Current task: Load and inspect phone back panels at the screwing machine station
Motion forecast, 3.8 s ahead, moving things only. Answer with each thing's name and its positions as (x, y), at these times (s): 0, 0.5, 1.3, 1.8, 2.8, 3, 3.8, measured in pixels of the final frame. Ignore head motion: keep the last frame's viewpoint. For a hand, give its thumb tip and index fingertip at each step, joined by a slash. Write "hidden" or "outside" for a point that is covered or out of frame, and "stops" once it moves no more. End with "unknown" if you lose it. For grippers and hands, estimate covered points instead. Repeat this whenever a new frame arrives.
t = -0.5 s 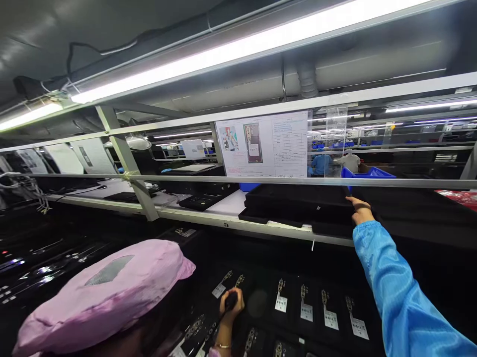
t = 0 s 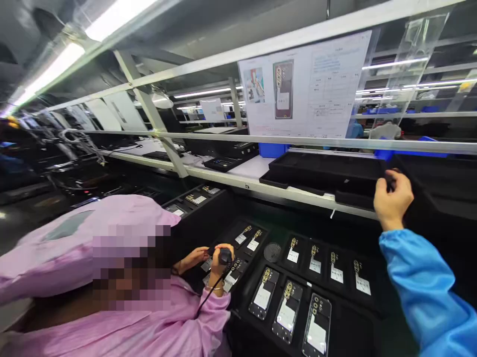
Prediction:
black phone with gold camera rings: hidden hidden outside outside outside outside (353, 341)
left hand: (223, 242)/(224, 241) (311, 352)/(312, 343) (338, 350)/(337, 335) (332, 343)/(333, 333) (327, 339)/(331, 333) (327, 339)/(331, 333) (321, 339)/(332, 333)
right hand: (383, 184)/(385, 175) outside unknown

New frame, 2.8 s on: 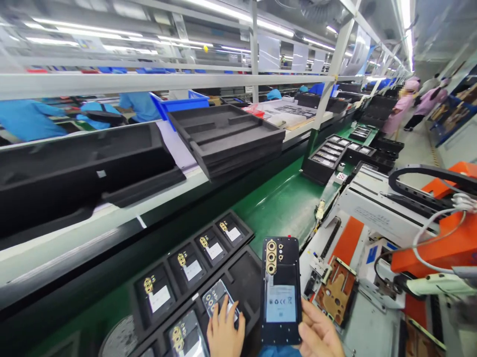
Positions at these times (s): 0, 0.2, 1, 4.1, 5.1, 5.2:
black phone with gold camera rings: (281, 291) (274, 288) (248, 284) stops
right hand: (302, 328)/(291, 300) (295, 315)/(285, 291) (254, 269)/(252, 271) (346, 318)/(340, 308) (212, 252)/(216, 250) (213, 247)/(217, 250)

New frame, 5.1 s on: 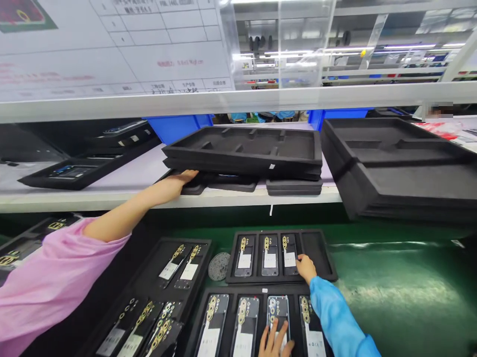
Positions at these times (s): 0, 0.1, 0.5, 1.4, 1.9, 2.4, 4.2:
black phone with gold camera rings: (289, 254) (292, 255) (323, 297) outside outside hidden hidden
right hand: (293, 257)/(295, 258) (296, 255)/(297, 260) (338, 324)/(331, 314) outside unknown

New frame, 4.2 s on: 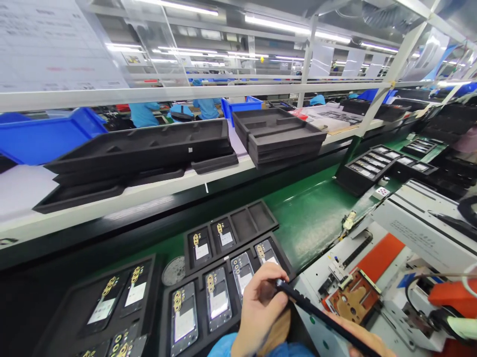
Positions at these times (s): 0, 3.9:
black phone with gold camera rings: (328, 319) (301, 310)
left hand: (283, 295)/(281, 278) (275, 304)/(279, 276)

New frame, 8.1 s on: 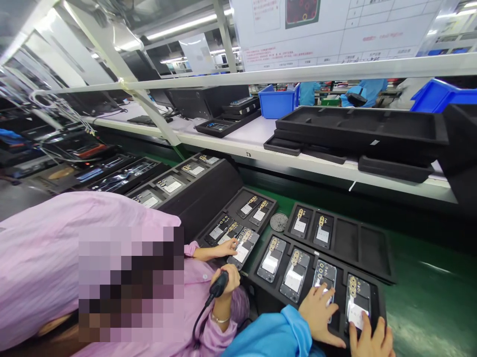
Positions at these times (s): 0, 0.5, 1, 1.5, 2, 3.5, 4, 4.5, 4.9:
black four-slot foam tray: (335, 237) (335, 237) (335, 237) (335, 237) (335, 237) (350, 245) (348, 283) (326, 280) (317, 283)
left hand: (345, 350)/(339, 306) (341, 340)/(337, 303) (337, 321)/(335, 297) (335, 318)/(335, 296) (332, 325)/(333, 301) (332, 314)/(328, 287) (345, 321)/(347, 302) (321, 314)/(329, 310) (317, 327)/(319, 311)
right hand: (354, 324)/(367, 309) (355, 320)/(361, 308) (355, 317)/(367, 305) (356, 320)/(367, 307) (358, 326)/(363, 307) (425, 300)/(423, 298) unknown

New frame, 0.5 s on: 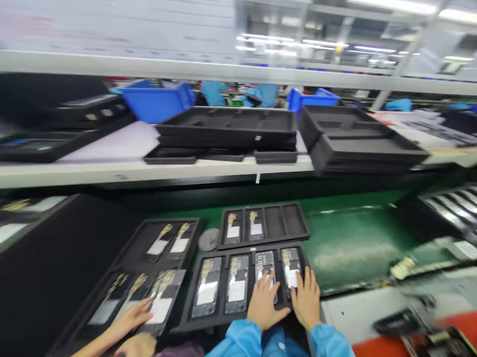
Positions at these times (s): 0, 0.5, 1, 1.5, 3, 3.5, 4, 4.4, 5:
black four-slot foam tray: (265, 224) (265, 224) (265, 224) (265, 224) (276, 230) (282, 262) (267, 272) (263, 278) (261, 277)
left hand: (289, 313)/(282, 284) (284, 299)/(280, 279) (283, 298)/(279, 279) (282, 306)/(280, 284) (279, 297)/(269, 277) (287, 296)/(284, 279) (268, 307)/(272, 298) (270, 320)/(267, 305) (278, 323)/(269, 308)
right hand: (296, 287)/(298, 273) (294, 285)/(300, 269) (295, 287)/(300, 270) (299, 290)/(299, 272) (325, 242)/(325, 241) unknown

